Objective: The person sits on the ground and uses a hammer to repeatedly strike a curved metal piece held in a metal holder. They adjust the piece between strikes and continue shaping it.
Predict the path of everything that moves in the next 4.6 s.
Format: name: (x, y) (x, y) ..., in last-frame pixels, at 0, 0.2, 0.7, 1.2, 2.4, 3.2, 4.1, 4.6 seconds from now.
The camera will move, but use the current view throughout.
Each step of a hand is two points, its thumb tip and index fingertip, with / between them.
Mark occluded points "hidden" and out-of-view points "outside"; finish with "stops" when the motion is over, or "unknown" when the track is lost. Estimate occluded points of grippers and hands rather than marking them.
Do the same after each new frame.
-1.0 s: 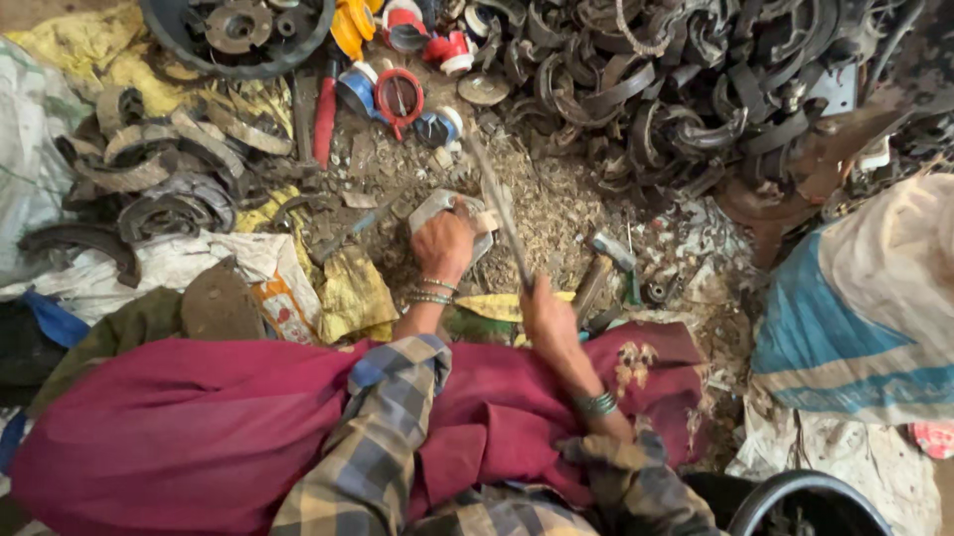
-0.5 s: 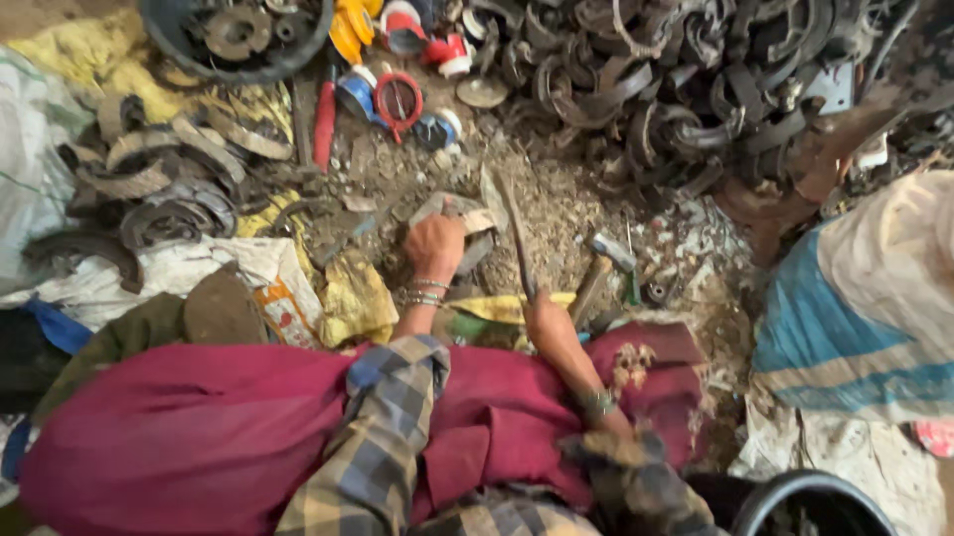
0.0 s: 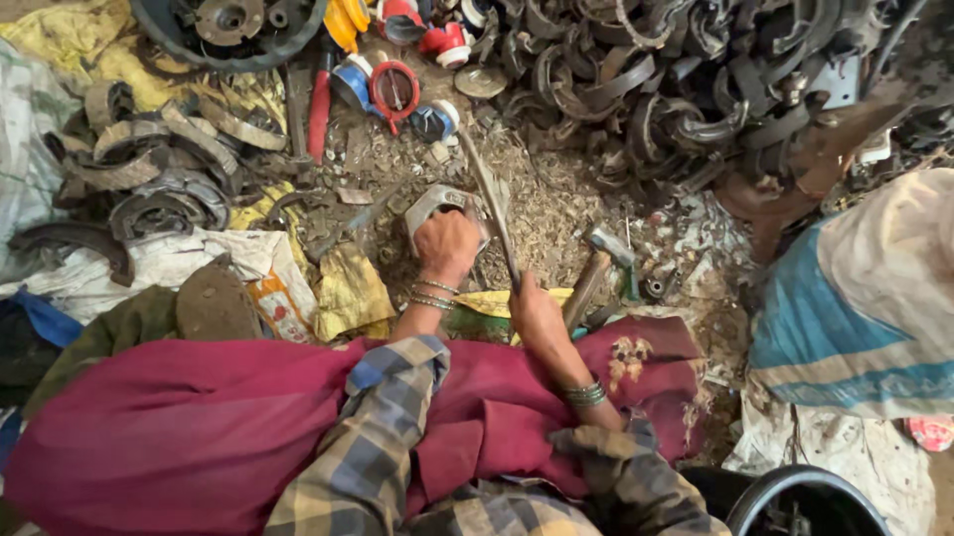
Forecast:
long flat metal striking blade: (493, 208) (534, 160) (524, 178) (524, 209) (598, 151) (636, 189) (639, 172) (582, 159)
left hand: (475, 204)/(458, 231) (473, 211)/(458, 233) (475, 208)/(459, 239) (480, 212)/(466, 235) (472, 203)/(459, 235) (469, 208)/(453, 239) (462, 199)/(449, 230) (453, 196)/(443, 228)
right hand: (521, 280)/(532, 274) (535, 275)/(550, 263) (521, 274)/(539, 268) (522, 277)/(535, 271) (562, 261)/(568, 262) (548, 259)/(557, 255) (563, 261)/(569, 261) (553, 266)/(561, 263)

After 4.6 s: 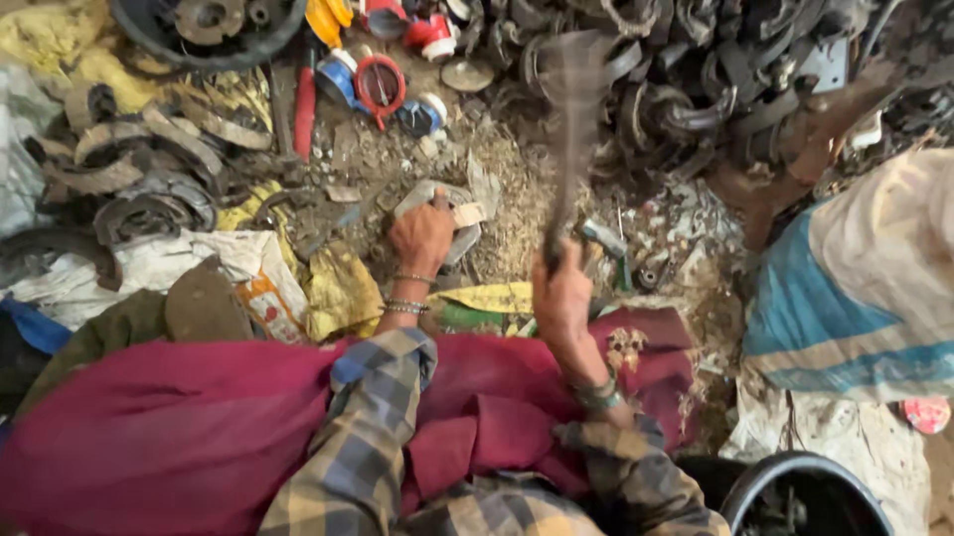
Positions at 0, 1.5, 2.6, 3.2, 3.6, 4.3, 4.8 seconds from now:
long flat metal striking blade: (571, 152) (541, 203) (484, 226) (485, 204) (506, 207) (540, 157) (541, 170)
left hand: (443, 193)/(433, 225) (417, 205)/(410, 229) (425, 206)/(424, 232) (423, 200)/(420, 222) (425, 204)/(424, 228) stops
right hand: (545, 261)/(553, 258) (522, 283)/(538, 269) (501, 284)/(510, 281) (488, 275)/(502, 267) (503, 269)/(508, 269) (525, 265)/(537, 262) (525, 270)/(537, 263)

